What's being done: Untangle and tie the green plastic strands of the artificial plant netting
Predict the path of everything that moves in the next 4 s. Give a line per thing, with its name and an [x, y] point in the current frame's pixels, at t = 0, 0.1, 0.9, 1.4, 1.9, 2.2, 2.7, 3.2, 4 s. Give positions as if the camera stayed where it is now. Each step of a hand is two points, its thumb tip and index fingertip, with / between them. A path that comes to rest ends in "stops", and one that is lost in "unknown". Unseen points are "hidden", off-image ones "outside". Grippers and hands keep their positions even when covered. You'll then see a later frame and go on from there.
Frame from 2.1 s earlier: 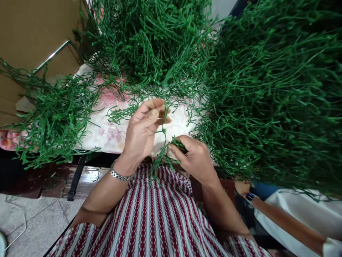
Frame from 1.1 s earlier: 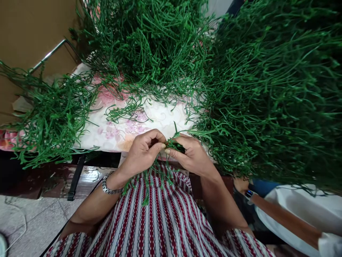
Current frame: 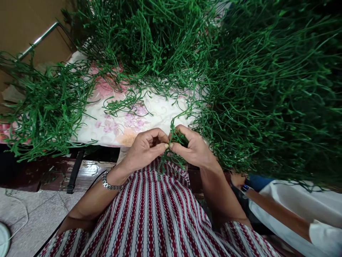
long branched green plastic stem: [168, 146] [169, 145] [168, 144] [157, 147] [168, 143] [166, 146] [167, 143] [169, 146] [168, 162]
small bunch of green plastic bits: [180, 138] [181, 139] [178, 145] [187, 153] [178, 148] [176, 155] [178, 146] [175, 150] hidden
left hand: [168, 145]/[167, 144] [170, 145]/[167, 144] [169, 148]/[162, 152] [158, 147]/[151, 153] [174, 145]/[164, 149] [173, 149]/[164, 153] [171, 145]/[169, 146] [168, 147]/[166, 150] [165, 164]/[159, 173]
right hand: [172, 142]/[176, 143] [173, 141]/[177, 143] [172, 149]/[178, 152] [184, 155]/[184, 160] [164, 152]/[172, 155] [166, 162]/[176, 163] [166, 148]/[173, 155] [167, 151]/[170, 155] [168, 167]/[174, 170]

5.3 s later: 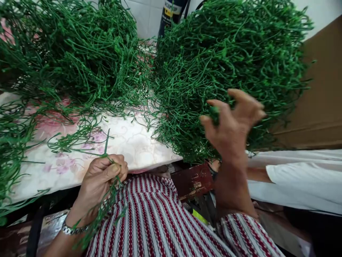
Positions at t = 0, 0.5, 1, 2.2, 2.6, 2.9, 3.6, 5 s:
long branched green plastic stem: [113, 167] [126, 158] [130, 156] [115, 161] [106, 155] [104, 155] [119, 164] [125, 166]
left hand: [119, 165]/[121, 171] [133, 159]/[136, 159] [133, 160]/[132, 163] [118, 163]/[116, 173] [111, 153]/[113, 159] [110, 152]/[112, 153] [124, 170]/[119, 165] [130, 176]/[124, 181]
right hand: [201, 119]/[206, 106] [202, 121]/[204, 107] [133, 169]/[134, 159] [129, 191]/[133, 197] [116, 174]/[119, 172] [117, 175]/[121, 173] [122, 171]/[121, 165] [131, 170]/[129, 173]

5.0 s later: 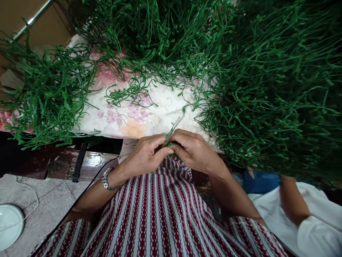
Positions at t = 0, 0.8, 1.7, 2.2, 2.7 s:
long branched green plastic stem: [168, 138] [159, 131] [160, 135] [153, 130] [157, 132]
left hand: [173, 150]/[165, 153] [167, 134]/[155, 144] [164, 141]/[153, 153] [159, 135]/[156, 145] [162, 136]/[158, 147]
right hand: [173, 145]/[169, 147] [167, 136]/[165, 138] [164, 149]/[170, 153] [165, 145]/[164, 147] [162, 149]/[166, 152]

